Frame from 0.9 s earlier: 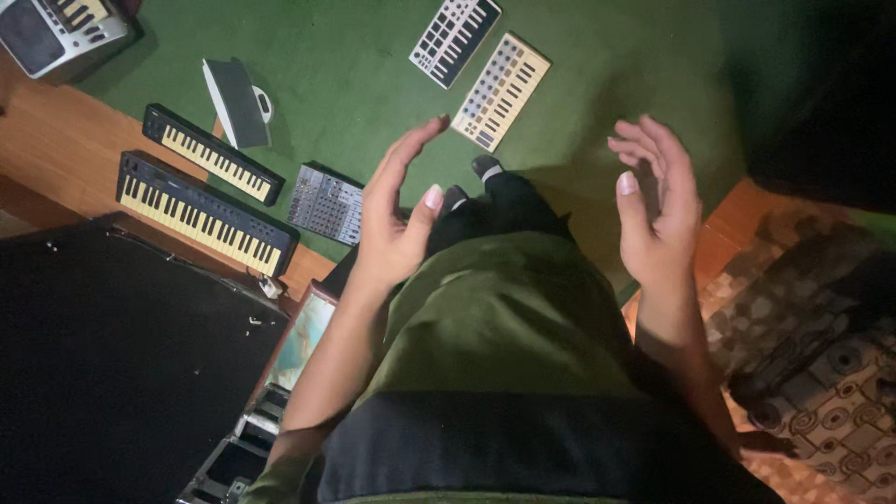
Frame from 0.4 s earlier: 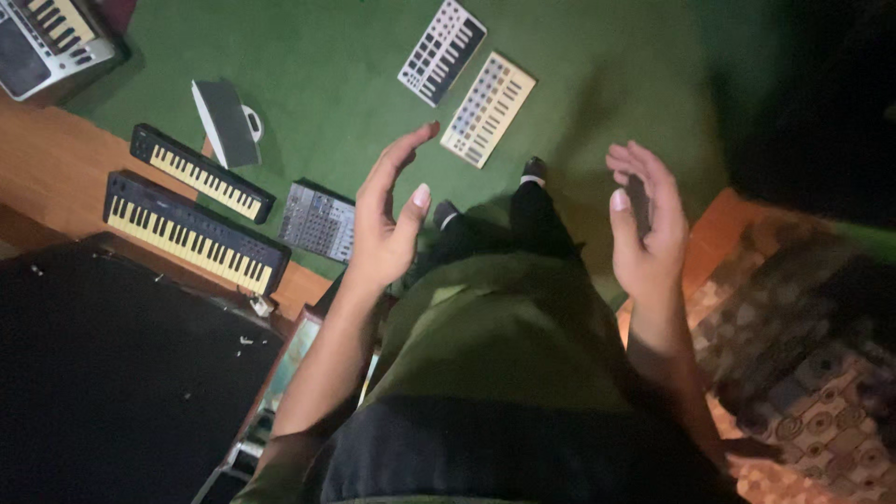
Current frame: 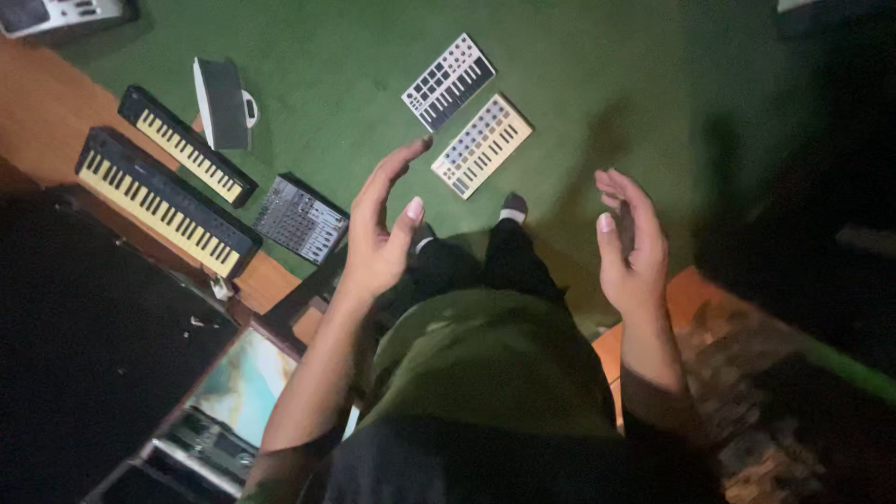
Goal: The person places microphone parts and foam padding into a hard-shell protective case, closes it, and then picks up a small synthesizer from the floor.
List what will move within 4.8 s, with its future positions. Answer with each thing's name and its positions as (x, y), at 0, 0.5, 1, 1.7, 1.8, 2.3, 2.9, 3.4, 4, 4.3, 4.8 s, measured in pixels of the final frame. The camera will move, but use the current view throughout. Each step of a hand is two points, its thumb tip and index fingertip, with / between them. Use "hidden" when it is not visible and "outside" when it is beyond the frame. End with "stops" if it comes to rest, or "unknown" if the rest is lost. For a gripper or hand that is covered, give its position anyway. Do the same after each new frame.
cream Arturia mini synthesizer: (482, 146) (482, 146) (482, 146) (482, 146) (477, 144) (479, 152) (475, 168) (465, 148) (480, 159) (489, 156) (555, 122)
left hand: (421, 206)/(417, 150) (417, 135)/(402, 93) (422, 132)/(409, 108) (436, 182)/(432, 182) (440, 178)/(437, 178) (444, 169)/(441, 171) (419, 173)/(417, 175) (404, 155)/(395, 146) (404, 161)/(385, 152) (410, 174)/(388, 159) (484, 121)/(462, 104)
right hand: (603, 215)/(614, 174) (594, 116)/(594, 76) (541, 108)/(541, 83) (508, 115)/(518, 103) (503, 109)/(508, 98) (501, 115)/(512, 101) (526, 134)/(528, 130) (524, 111)/(525, 104) (544, 104)/(544, 93) (573, 118)/(572, 103) (647, 99)/(652, 85)

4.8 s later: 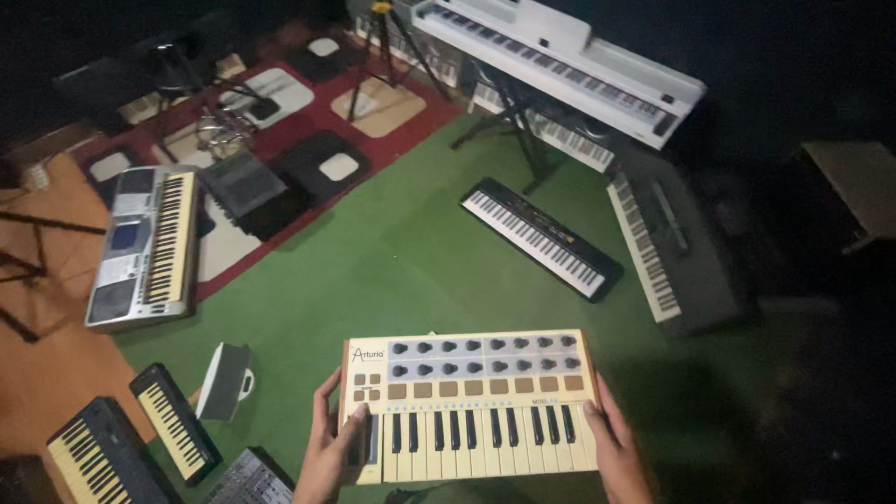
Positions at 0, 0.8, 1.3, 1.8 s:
cream Arturia mini synthesizer: (469, 406) (592, 317) (575, 188) (575, 144)
left hand: (359, 408)/(341, 371) (507, 289)/(496, 266) (504, 157)/(497, 142) (513, 107)/(505, 104)
right hand: (588, 403)/(595, 376) (695, 358)/(698, 338) (662, 224)/(665, 234) (648, 184)/(649, 196)

